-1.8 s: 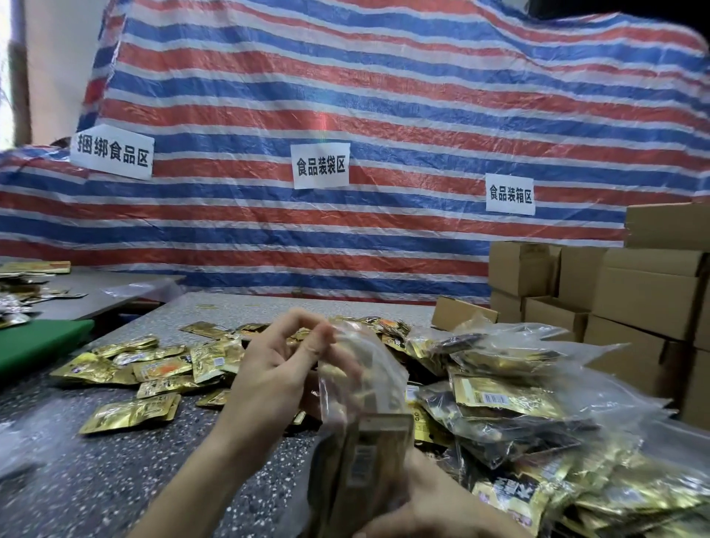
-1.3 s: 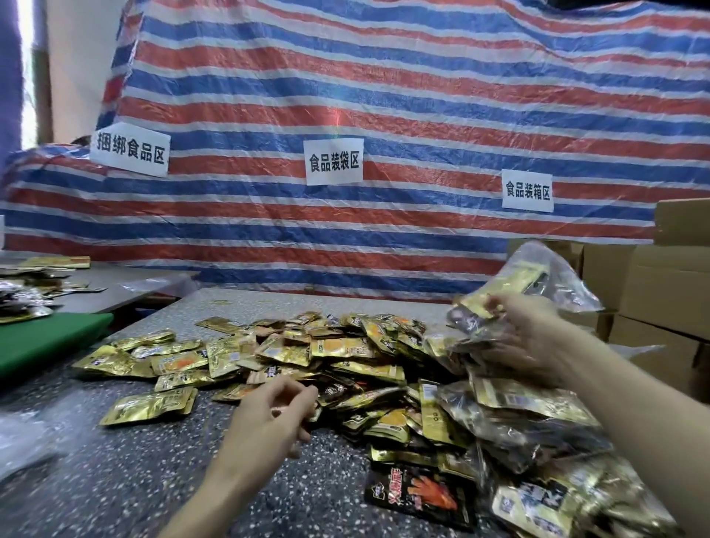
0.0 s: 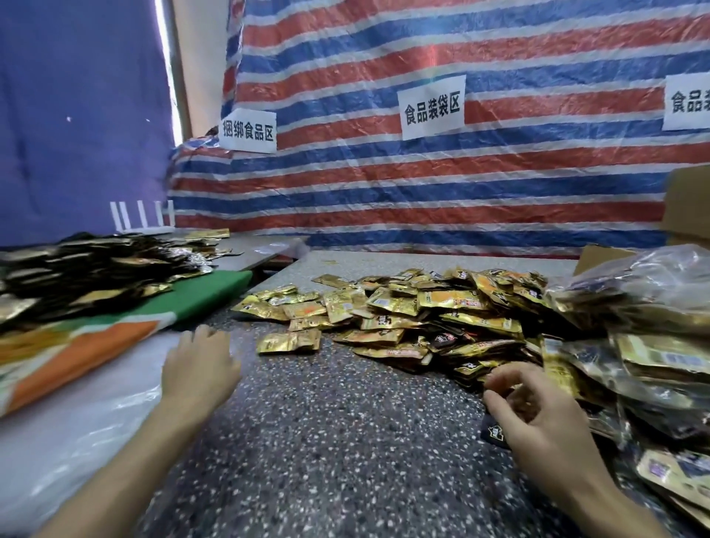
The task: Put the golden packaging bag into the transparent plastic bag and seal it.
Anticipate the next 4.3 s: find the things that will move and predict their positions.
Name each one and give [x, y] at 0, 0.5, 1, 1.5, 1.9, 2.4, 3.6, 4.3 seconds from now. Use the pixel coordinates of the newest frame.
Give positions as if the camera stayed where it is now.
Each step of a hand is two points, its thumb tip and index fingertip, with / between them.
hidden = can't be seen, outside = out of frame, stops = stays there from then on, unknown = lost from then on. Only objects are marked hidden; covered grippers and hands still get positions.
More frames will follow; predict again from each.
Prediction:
clear zip bag: hidden [198, 357] [481, 334] [490, 418] [459, 436] [464, 430] [414, 421] [413, 423]
gold snack packets: hidden hidden hidden hidden hidden hidden [484, 337] [464, 348]
left hand: [243, 351]/[233, 342] [200, 371]/[184, 374] [481, 363]/[461, 370] [501, 439]/[489, 443] [492, 398]/[479, 444] [467, 399]/[455, 422] [425, 363]/[419, 396] [412, 369]/[415, 399]
right hand: [485, 398]/[487, 396] [485, 398]/[488, 400] [563, 332]/[522, 384] [505, 392]/[504, 400] [473, 434]/[494, 443] [481, 431]/[508, 445] [494, 329]/[477, 322] [471, 329]/[481, 334]

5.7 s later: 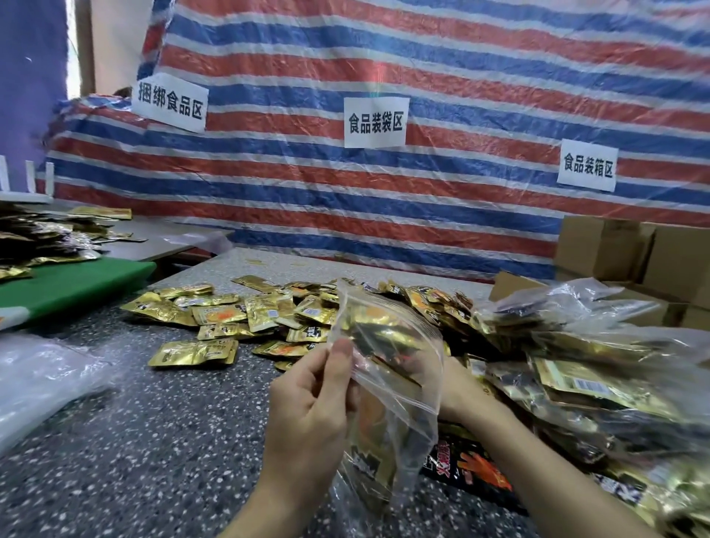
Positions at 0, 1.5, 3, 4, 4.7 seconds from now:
clear zip bag: [383, 405] [390, 440] [390, 422] [412, 408] [409, 409]
gold snack packets: [375, 444] [379, 457] [421, 484] [448, 476] [437, 490]
gold snack packets: hidden [405, 334] [420, 441] [446, 447] [435, 451]
left hand: [349, 345]/[371, 385] [362, 347]/[371, 397] [340, 311]/[345, 314] [337, 290]/[337, 313] [346, 310]/[356, 323]
right hand: [401, 387]/[400, 377] [398, 351]/[425, 329] [487, 327]/[471, 319] [529, 328]/[519, 340] [498, 329]/[472, 342]

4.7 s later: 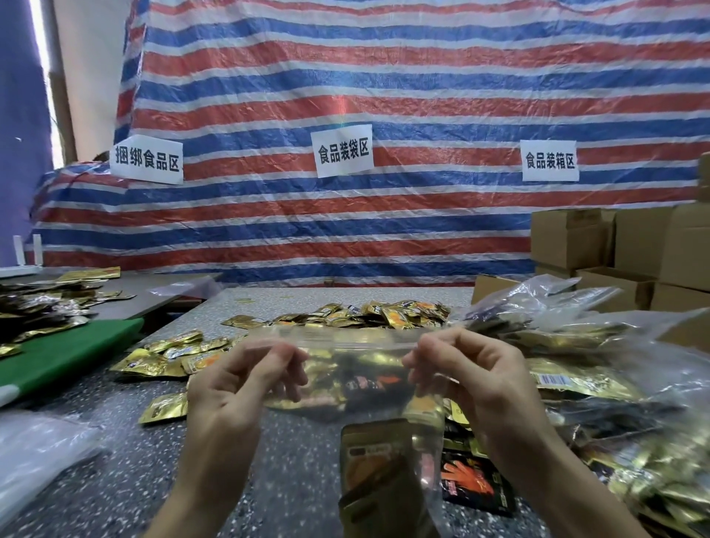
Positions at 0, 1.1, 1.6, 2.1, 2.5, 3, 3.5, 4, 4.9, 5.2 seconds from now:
clear zip bag: hidden hidden hidden hidden hidden hidden [385, 424] [460, 334] [570, 306] [531, 330]
gold snack packets: [383, 505] [375, 511] [376, 516] [374, 517] [374, 518] [374, 509] [373, 502] [434, 384] [503, 323] [522, 306]
gold snack packets: [379, 468] [371, 473] [370, 483] [370, 482] [371, 483] [377, 473] [380, 469] [431, 361] [519, 313] [544, 300]
left hand: [289, 350]/[304, 359] [339, 386]/[336, 356] [339, 388]/[329, 378] [363, 404]/[349, 372] [345, 387]/[351, 385] [293, 356]/[313, 370] [248, 349]/[296, 351] [333, 393]/[314, 336] [361, 422]/[368, 397] [345, 415]/[349, 392]
right hand: [426, 346]/[409, 360] [386, 385]/[390, 379] [385, 383]/[386, 377] [358, 393]/[361, 392] [347, 395]/[349, 389] [396, 382]/[387, 387] [373, 477]/[343, 397] [433, 369]/[426, 364] [508, 290]/[559, 273] [373, 398]/[383, 378]

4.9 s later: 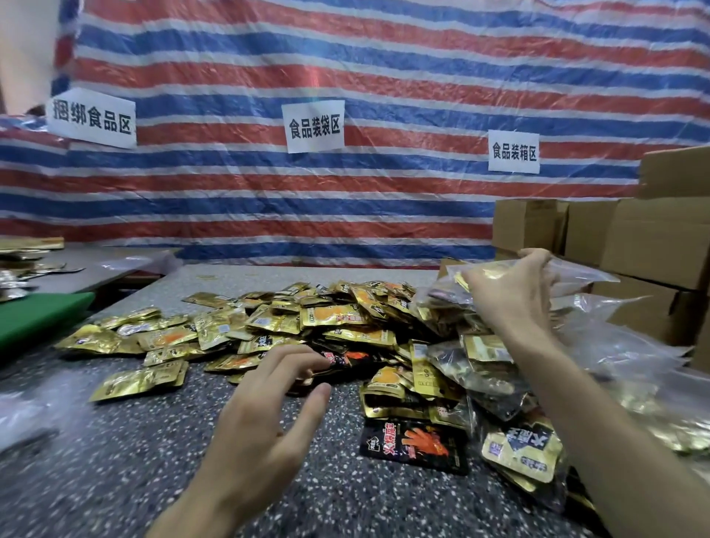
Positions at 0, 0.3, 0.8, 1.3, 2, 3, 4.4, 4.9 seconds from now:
clear zip bag: [527, 283] [499, 304] stops
gold snack packets: [467, 299] [483, 285] stops
gold snack packets: [485, 291] [506, 280] stops
clear zip bag with red strip: hidden hidden hidden outside [366, 400] [336, 404] [290, 397] [309, 412]
gold snack packets: hidden hidden hidden hidden hidden hidden [382, 367] [377, 334]
left hand: [329, 391]/[337, 368] [312, 385]/[318, 364] [80, 382]/[54, 376] outside [347, 428]/[345, 425] [299, 392]/[303, 416] [278, 394]/[279, 355] [300, 398]/[281, 354]
right hand: [472, 270]/[519, 255] [340, 371]/[350, 351] [345, 410]/[343, 402] [342, 425]/[341, 417] [374, 374]/[366, 381] [373, 383]/[382, 402] [399, 361]/[389, 342] [431, 317]/[424, 326]

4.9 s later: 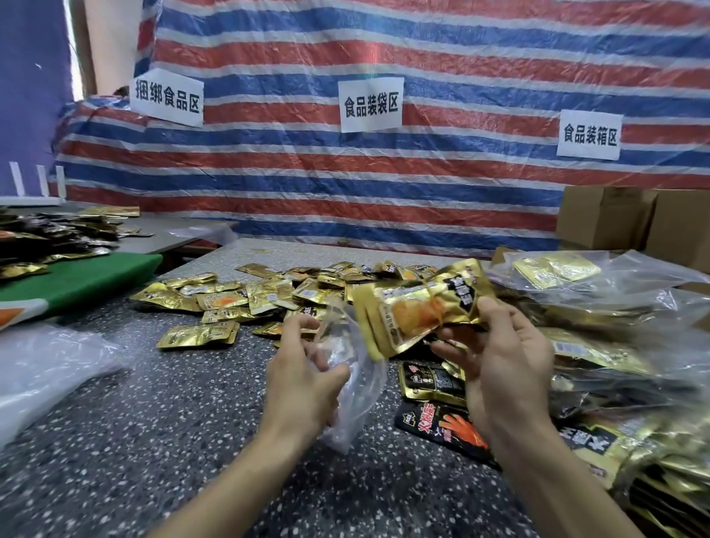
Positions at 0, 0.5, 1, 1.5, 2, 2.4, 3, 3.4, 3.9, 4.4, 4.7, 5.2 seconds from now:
clear zip bag with red strip: [349, 377] [340, 412] [342, 375] [343, 394] [349, 389] [345, 389] [339, 394] [340, 390] [343, 390] [311, 407] [340, 403] [325, 400]
gold snack packets: [424, 308] [368, 385] [314, 420] [320, 431] [322, 432] [320, 433] [317, 433] [315, 432] [315, 432] [302, 435] [310, 443] [285, 460]
gold snack packets: hidden hidden hidden hidden hidden hidden [431, 336] [432, 338] [432, 284] [420, 327] [420, 313] [342, 385]
black snack packet: [446, 428] [446, 428] [446, 428] [446, 428] [448, 457] [446, 403] [505, 357] [510, 399] [413, 507] stops
left hand: [342, 364]/[327, 319] [346, 334]/[354, 338] [325, 303]/[328, 308] [328, 308]/[330, 311] [328, 310]/[330, 311] [321, 307]/[324, 310] [318, 306]/[321, 311] [318, 304]/[320, 309] [324, 306]/[324, 310] [318, 307]/[327, 312] [323, 308]/[330, 315] [328, 303]/[329, 306]
right hand: [483, 297]/[474, 305] [400, 332]/[403, 346] [455, 300]/[419, 284] [412, 394]/[411, 367] [412, 415]/[400, 386] [438, 341]/[423, 314] [480, 322]/[464, 301] [477, 301]/[449, 294] [479, 308]/[493, 266] [457, 325]/[469, 281] [462, 320]/[480, 272] [369, 358]/[370, 312]

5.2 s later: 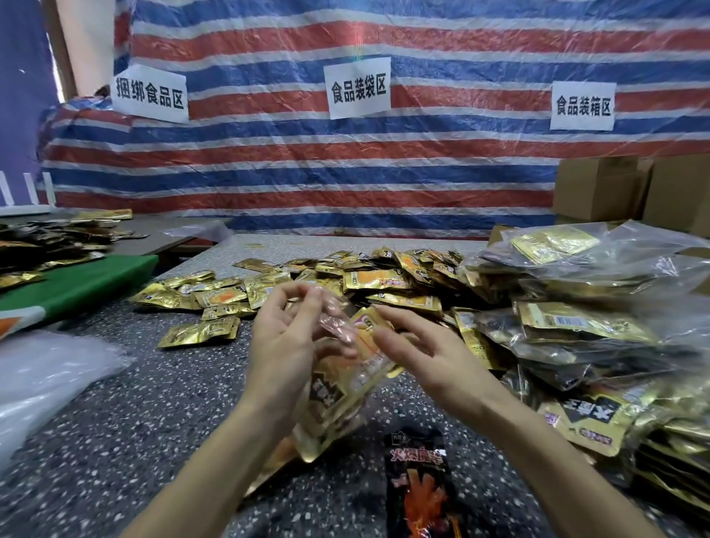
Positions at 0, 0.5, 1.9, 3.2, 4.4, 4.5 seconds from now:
clear zip bag with red strip: [327, 388] [342, 355] [342, 355] [356, 349] [312, 353] [312, 353]
gold snack packets: [291, 449] [308, 428] [374, 410] [386, 399] [327, 402] [327, 402]
gold snack packets: [344, 372] [345, 361] [372, 385] [385, 384] [330, 387] [330, 387]
left hand: [325, 291]/[326, 294] [307, 275]/[316, 276] [280, 255]/[287, 254] [296, 257]/[299, 261] [290, 233]/[292, 235] [289, 231]/[290, 235]
right hand: [369, 343]/[369, 298] [385, 346]/[402, 288] [425, 275]/[420, 255] [441, 269]/[438, 221] [295, 248]/[301, 248] [293, 248]/[301, 249]

